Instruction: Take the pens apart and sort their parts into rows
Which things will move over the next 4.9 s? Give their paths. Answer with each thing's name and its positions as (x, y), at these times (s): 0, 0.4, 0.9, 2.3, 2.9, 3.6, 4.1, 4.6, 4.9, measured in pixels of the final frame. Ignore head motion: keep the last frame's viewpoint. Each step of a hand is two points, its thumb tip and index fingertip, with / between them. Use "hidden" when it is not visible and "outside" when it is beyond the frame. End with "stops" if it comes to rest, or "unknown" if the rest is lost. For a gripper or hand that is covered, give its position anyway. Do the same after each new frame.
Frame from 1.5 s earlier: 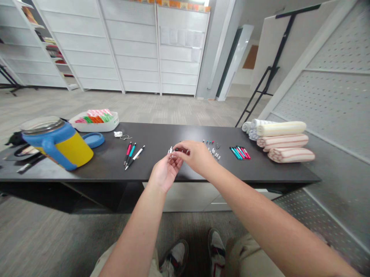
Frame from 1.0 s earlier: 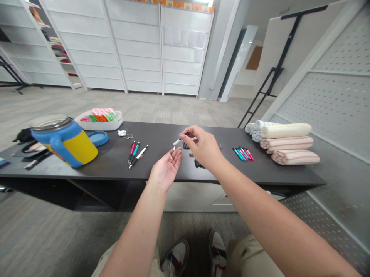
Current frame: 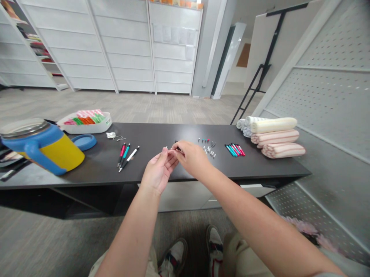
white pen barrel: (173, 151) hidden hidden hidden hidden hidden hidden (251, 154) (251, 156)
left hand: (167, 148)/(171, 152) (166, 150)/(166, 148) (170, 151)/(170, 149) (181, 156)/(182, 156) (172, 150)/(174, 154) (174, 151)/(175, 155) stops
right hand: (172, 151)/(172, 152) (213, 143)/(215, 144) (218, 151)/(217, 151) (183, 155)/(183, 155) (205, 147)/(206, 147) (208, 153)/(208, 153) (210, 143)/(215, 145) (245, 145)/(243, 143) (246, 149)/(246, 149)

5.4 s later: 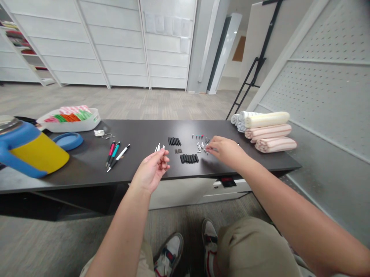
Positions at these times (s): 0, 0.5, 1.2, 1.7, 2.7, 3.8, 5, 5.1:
white pen with black grip: (119, 157) (119, 157) (119, 157) (119, 157) (119, 157) (124, 150) (194, 168) (193, 168)
left hand: (166, 149)/(167, 153) (166, 149)/(167, 153) (166, 150)/(167, 154) (165, 149)/(166, 153) (166, 150)/(167, 153) (126, 150)/(126, 153) (188, 170)/(190, 170) (186, 169)/(188, 168)
right hand: (208, 149)/(207, 150) (200, 153)/(199, 153) (204, 153)/(203, 152) (205, 153)/(204, 153) (206, 168)/(205, 165) (203, 163)/(200, 161) (205, 161)/(209, 174) (205, 161)/(209, 174)

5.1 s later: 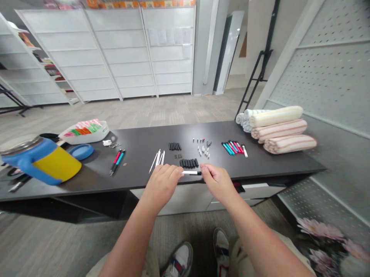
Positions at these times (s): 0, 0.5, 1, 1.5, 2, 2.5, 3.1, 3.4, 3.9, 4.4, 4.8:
white pen with black grip: (191, 173) (191, 172) (187, 172) (186, 171) (186, 171) (185, 170) (180, 169) (179, 168) (178, 168) (180, 168) (181, 169)
small silver pen tip: hidden hidden hidden hidden hidden (198, 168) (199, 142) hidden hidden hidden hidden
left hand: (182, 175)/(184, 174) (183, 176)/(182, 175) (180, 175)/(179, 174) (179, 175)/(178, 174) (179, 174)/(178, 174) (179, 174)/(178, 175) (177, 171)/(177, 173) (177, 172)/(176, 174) (176, 172)/(176, 173) (177, 172)/(177, 172) (181, 174)/(180, 168)
right hand: (200, 166)/(206, 180) (200, 166)/(203, 177) (198, 170)/(198, 174) (197, 172)/(197, 172) (197, 171)/(196, 170) (200, 171)/(199, 170) (201, 145)/(201, 144) (193, 139)/(186, 134) (192, 139)/(186, 137) (187, 140)/(188, 142) (191, 169)/(191, 172)

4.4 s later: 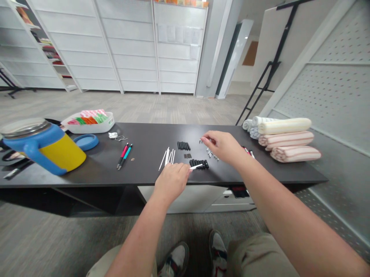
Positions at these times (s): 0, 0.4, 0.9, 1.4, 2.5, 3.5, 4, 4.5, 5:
white pen with black grip: (194, 167) (196, 169) (198, 166) (199, 168) (202, 170) (202, 161) (202, 162) (201, 161) (227, 145)
left hand: (190, 171)/(188, 171) (195, 173)/(194, 167) (186, 165)/(186, 163) (189, 167)/(188, 168) (191, 165)/(191, 167) (189, 166)/(186, 166) (191, 170)/(191, 170) (192, 171)/(193, 163) (195, 171)/(192, 166)
right hand: (202, 140)/(201, 141) (205, 169)/(203, 172) (209, 166)/(208, 174) (207, 170)/(205, 172) (204, 172)/(203, 174) (194, 169)/(196, 172) (194, 170)/(194, 172) (196, 166)/(195, 169) (227, 151)/(228, 153)

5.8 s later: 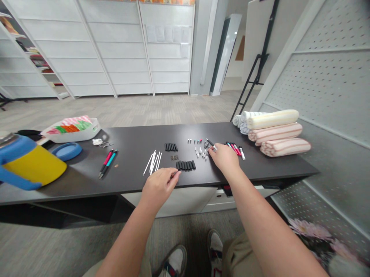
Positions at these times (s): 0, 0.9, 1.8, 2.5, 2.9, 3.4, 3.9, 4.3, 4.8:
white pen with black grip: (212, 145) (212, 144) (175, 169) (176, 172) (176, 171) (175, 170) (177, 171) stops
left hand: (178, 174)/(177, 173) (178, 174)/(177, 174) (172, 172)/(172, 162) (175, 174)/(174, 171) (176, 174)/(177, 170) (175, 173)/(174, 167) (175, 175)/(174, 171) (175, 175)/(174, 168) (176, 176)/(176, 170)
right hand: (211, 149)/(213, 151) (210, 148)/(212, 150) (178, 173)/(178, 177) (179, 176)/(182, 181) (180, 175)/(179, 175) (179, 175)/(178, 176) (179, 177)/(177, 178) (180, 175)/(177, 177) (179, 177)/(179, 179)

